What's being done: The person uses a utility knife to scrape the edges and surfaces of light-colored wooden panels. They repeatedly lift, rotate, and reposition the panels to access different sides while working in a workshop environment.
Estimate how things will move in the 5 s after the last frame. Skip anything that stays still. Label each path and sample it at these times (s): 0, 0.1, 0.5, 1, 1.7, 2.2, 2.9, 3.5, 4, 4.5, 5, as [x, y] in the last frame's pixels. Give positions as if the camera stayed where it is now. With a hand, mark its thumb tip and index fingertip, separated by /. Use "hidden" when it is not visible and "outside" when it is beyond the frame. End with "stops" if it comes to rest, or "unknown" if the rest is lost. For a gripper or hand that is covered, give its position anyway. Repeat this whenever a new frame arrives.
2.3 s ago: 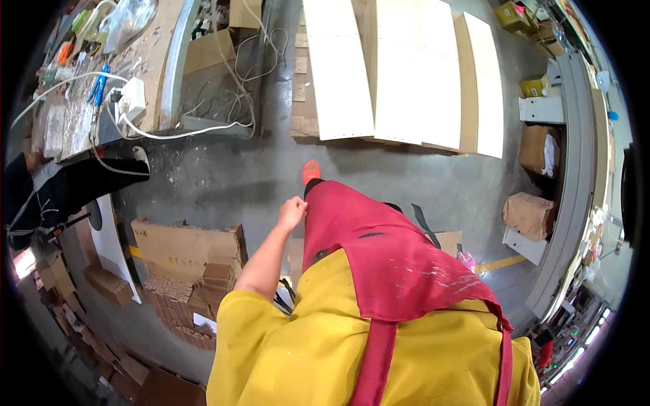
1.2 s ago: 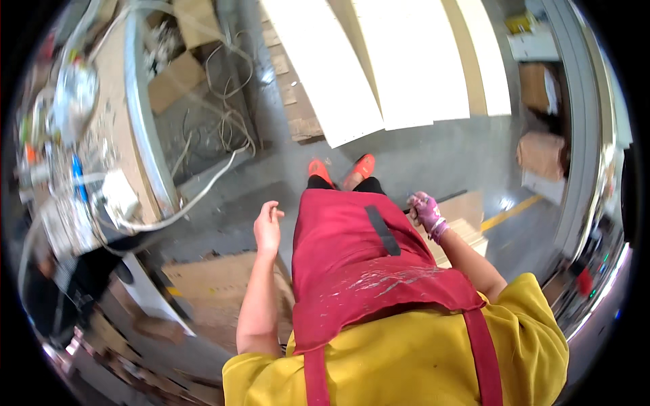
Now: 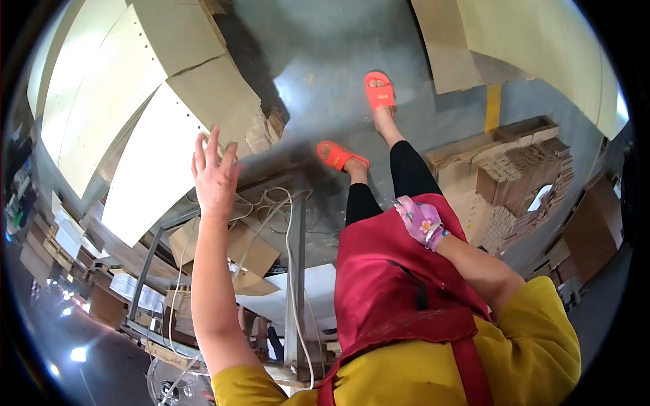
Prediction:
utility knife blade: [398, 205] [397, 208] [400, 209] [394, 214] [394, 197] [365, 107] [319, 66] [315, 80] [290, 78] [286, 86] [284, 69]
left hand: [235, 163]/[234, 143] [233, 156]/[232, 146] [228, 155]/[229, 146] [232, 148]/[228, 144] [275, 158]/[281, 161] [260, 107]/[264, 106] [254, 105]/[261, 96] [243, 105]/[247, 96] [249, 110]/[255, 99] [251, 105]/[254, 98] [257, 140]/[254, 141]
right hand: [399, 208]/[401, 204] [400, 213]/[401, 209] [405, 213]/[403, 207] [400, 220]/[399, 216] [398, 201]/[398, 201] [371, 111]/[363, 116] [329, 71]/[319, 80] [324, 84]/[315, 94] [301, 82]/[293, 91] [297, 90]/[291, 99] [291, 72]/[285, 82]

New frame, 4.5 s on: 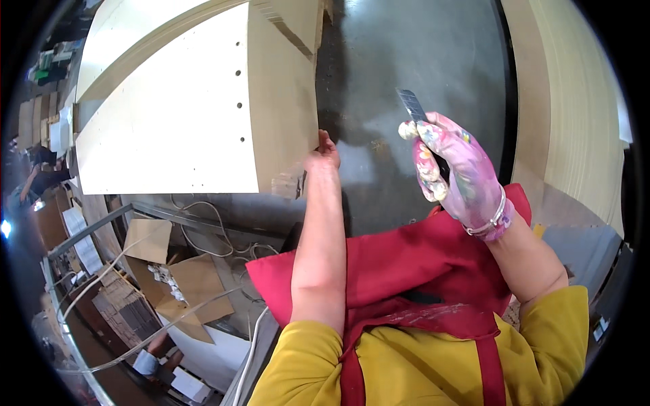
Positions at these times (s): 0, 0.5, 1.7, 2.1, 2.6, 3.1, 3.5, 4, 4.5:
utility knife blade: [416, 112] [427, 86] hidden [267, 193] [255, 177] [254, 179] [252, 181] stops
left hand: [303, 137]/[310, 131] [294, 178]/[289, 176] outside [275, 39]/[258, 34] [265, 36]/[247, 30] [257, 22]/[253, 26] [260, 29]/[252, 28] [258, 29]/[256, 29] [267, 34]/[259, 28]
right hand: [428, 127]/[410, 136] [435, 97]/[418, 105] [309, 230]/[303, 223] [283, 206]/[279, 198] [272, 188]/[267, 181] [271, 191]/[268, 181] [271, 189]/[274, 184] stops

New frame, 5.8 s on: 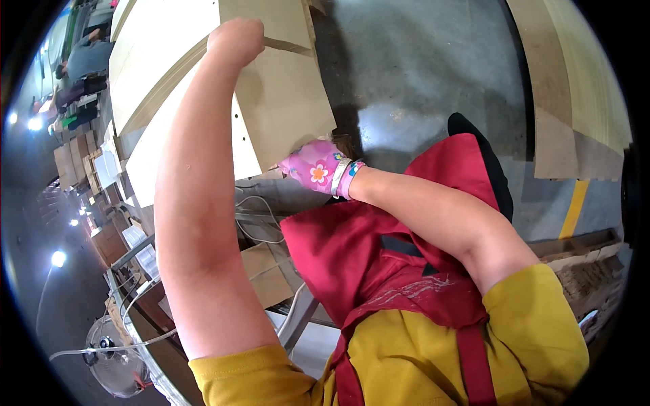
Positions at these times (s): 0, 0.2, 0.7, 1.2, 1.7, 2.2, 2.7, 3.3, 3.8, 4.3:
utility knife blade: [275, 167] [285, 166] hidden hidden hidden [311, 37] [268, 31] [256, 34] stops
left hand: [249, 45]/[247, 49] [263, 39]/[257, 38] [285, 145]/[284, 123] [288, 150]/[286, 128] [243, 197]/[241, 180] [297, 197]/[294, 192] [297, 150]/[290, 153] [291, 154]/[289, 153] [298, 154]/[291, 156] [285, 155]/[288, 155]
right hand: [289, 169]/[291, 167] [295, 169]/[297, 165] [307, 177]/[308, 177] [310, 174]/[310, 174] [342, 179]/[340, 176] [317, 43]/[315, 51] [273, 39]/[271, 44] [266, 43]/[263, 35] [267, 41]/[269, 42] [263, 40]/[266, 41]

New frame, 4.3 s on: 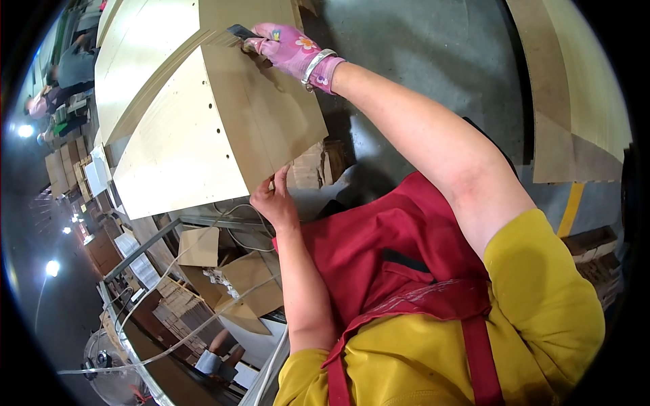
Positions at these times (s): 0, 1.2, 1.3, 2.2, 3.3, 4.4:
utility knife blade: [244, 33] [234, 36] [238, 35] [239, 28] [330, 137] [318, 145]
left hand: [276, 167]/[278, 167] [268, 176]/[263, 178] [267, 187]/[260, 192] [265, 198]/[238, 155] [217, 148]/[201, 106] [217, 142]/[202, 102]
right hand: [250, 44]/[254, 45] [240, 46]/[247, 52] [243, 45]/[250, 53] [245, 35]/[249, 40] [323, 143]/[321, 146] [312, 151]/[318, 155]

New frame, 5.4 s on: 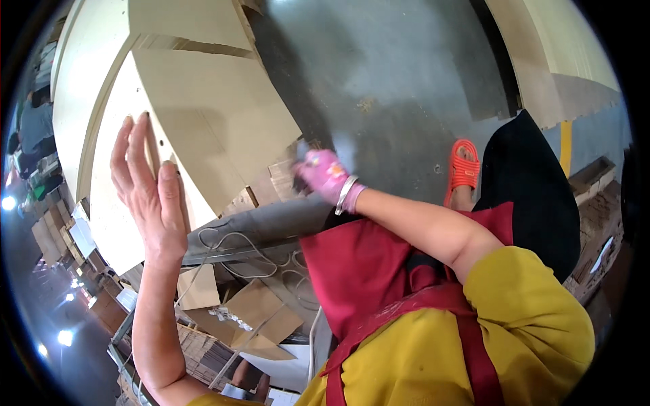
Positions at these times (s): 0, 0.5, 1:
utility knife blade: [302, 155] [279, 161] [295, 153]
left hand: [166, 161]/[142, 115] [161, 173]/[137, 125] [182, 159]/[158, 109]
right hand: [291, 168]/[301, 173] [275, 170]/[287, 173] [288, 159]/[300, 165]

